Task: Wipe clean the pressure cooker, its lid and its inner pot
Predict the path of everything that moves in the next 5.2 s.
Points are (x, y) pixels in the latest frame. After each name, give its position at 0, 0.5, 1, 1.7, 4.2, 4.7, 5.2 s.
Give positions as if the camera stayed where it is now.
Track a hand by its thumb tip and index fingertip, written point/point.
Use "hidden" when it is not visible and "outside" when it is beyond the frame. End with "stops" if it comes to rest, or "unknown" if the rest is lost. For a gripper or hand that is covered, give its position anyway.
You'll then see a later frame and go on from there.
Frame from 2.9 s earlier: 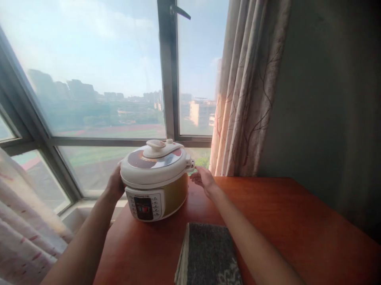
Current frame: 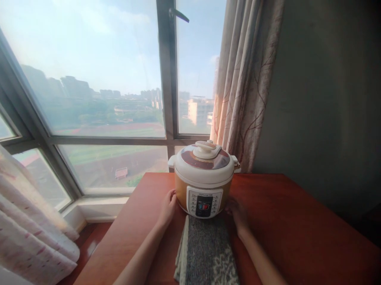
white and gold pressure cooker: (204, 180) (203, 181) (203, 181) (204, 181) (203, 189) stops
gray fluffy cleaning cloth: (206, 252) (206, 252) (206, 252) (206, 252) (241, 163) (205, 149) (198, 142)
left hand: (177, 193)/(179, 189) (178, 197)/(179, 191) (178, 197)/(178, 192) (177, 199)/(178, 192) (166, 184)/(166, 174) (183, 152)/(183, 145) (186, 152)/(189, 148)
right hand: (229, 203)/(227, 198) (228, 204)/(225, 198) (229, 203)/(226, 198) (228, 204)/(226, 198) (256, 149)/(253, 150) (212, 156)/(203, 145) (197, 147)/(196, 141)

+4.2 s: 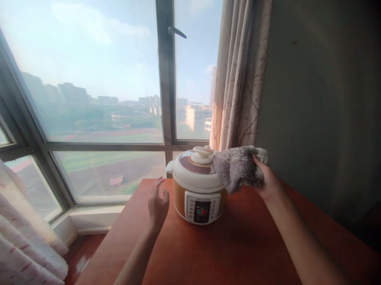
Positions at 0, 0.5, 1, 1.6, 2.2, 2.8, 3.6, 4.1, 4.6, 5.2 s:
gray fluffy cleaning cloth: (238, 168) (203, 155) (196, 148) (199, 152) (203, 158) (200, 147) (212, 172) (194, 173) (219, 183) (221, 169)
left hand: (165, 190)/(165, 180) (181, 158)/(182, 151) (185, 157)/(187, 154) (184, 160)/(187, 156) stops
right hand: (252, 154)/(249, 155) (210, 161)/(201, 150) (195, 152)/(195, 147) (200, 158)/(200, 147) (206, 173)/(192, 160) (198, 146)/(199, 142) (210, 189)/(201, 171) (191, 190)/(185, 174) (228, 200)/(217, 180) (229, 176)/(222, 160)

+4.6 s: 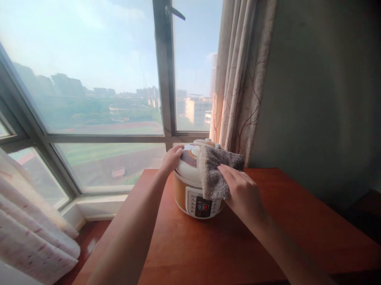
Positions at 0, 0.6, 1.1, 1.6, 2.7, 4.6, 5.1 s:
gray fluffy cleaning cloth: (218, 170) (220, 158) (225, 149) (222, 157) (218, 152) (201, 184) (194, 169)
right hand: (226, 185)/(216, 167) (227, 164)/(221, 149) (231, 154)/(226, 146) (228, 168)/(217, 153) (227, 157)/(214, 146) (198, 204)/(186, 182) (192, 184)/(183, 165)

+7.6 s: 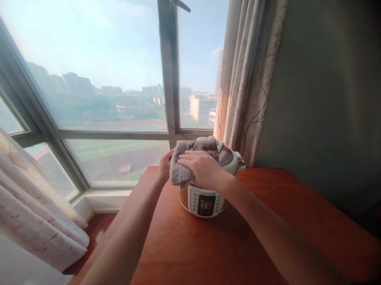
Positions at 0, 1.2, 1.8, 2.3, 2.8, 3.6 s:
gray fluffy cleaning cloth: (190, 160) (227, 146) (223, 149) (209, 134) (202, 136) (230, 146)
right hand: (187, 176)/(177, 165) (229, 149)/(226, 142) (228, 152)/(222, 141) (207, 134)/(208, 135) (204, 136)/(202, 137) (226, 141)/(223, 140)

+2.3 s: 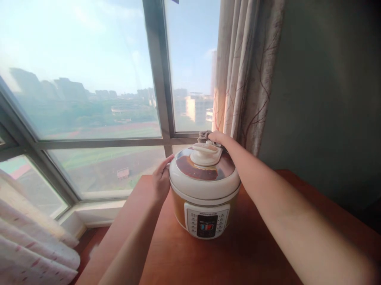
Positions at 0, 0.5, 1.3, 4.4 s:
gray fluffy cleaning cloth: (207, 139) (199, 142) (230, 151) hidden
right hand: (204, 139)/(205, 139) (201, 142)/(199, 143) (225, 146)/(222, 144) (206, 142)/(205, 148)

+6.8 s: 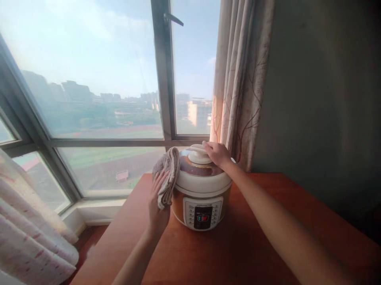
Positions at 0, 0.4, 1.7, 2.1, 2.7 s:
gray fluffy cleaning cloth: (167, 174) (179, 156) (214, 147) (187, 145) hidden
left hand: (172, 194)/(171, 175) (180, 165)/(184, 154) (224, 141)/(216, 143) (196, 144)/(196, 145) unknown
right hand: (204, 143)/(203, 151) (218, 143)/(215, 148) (219, 154)/(216, 154) stops

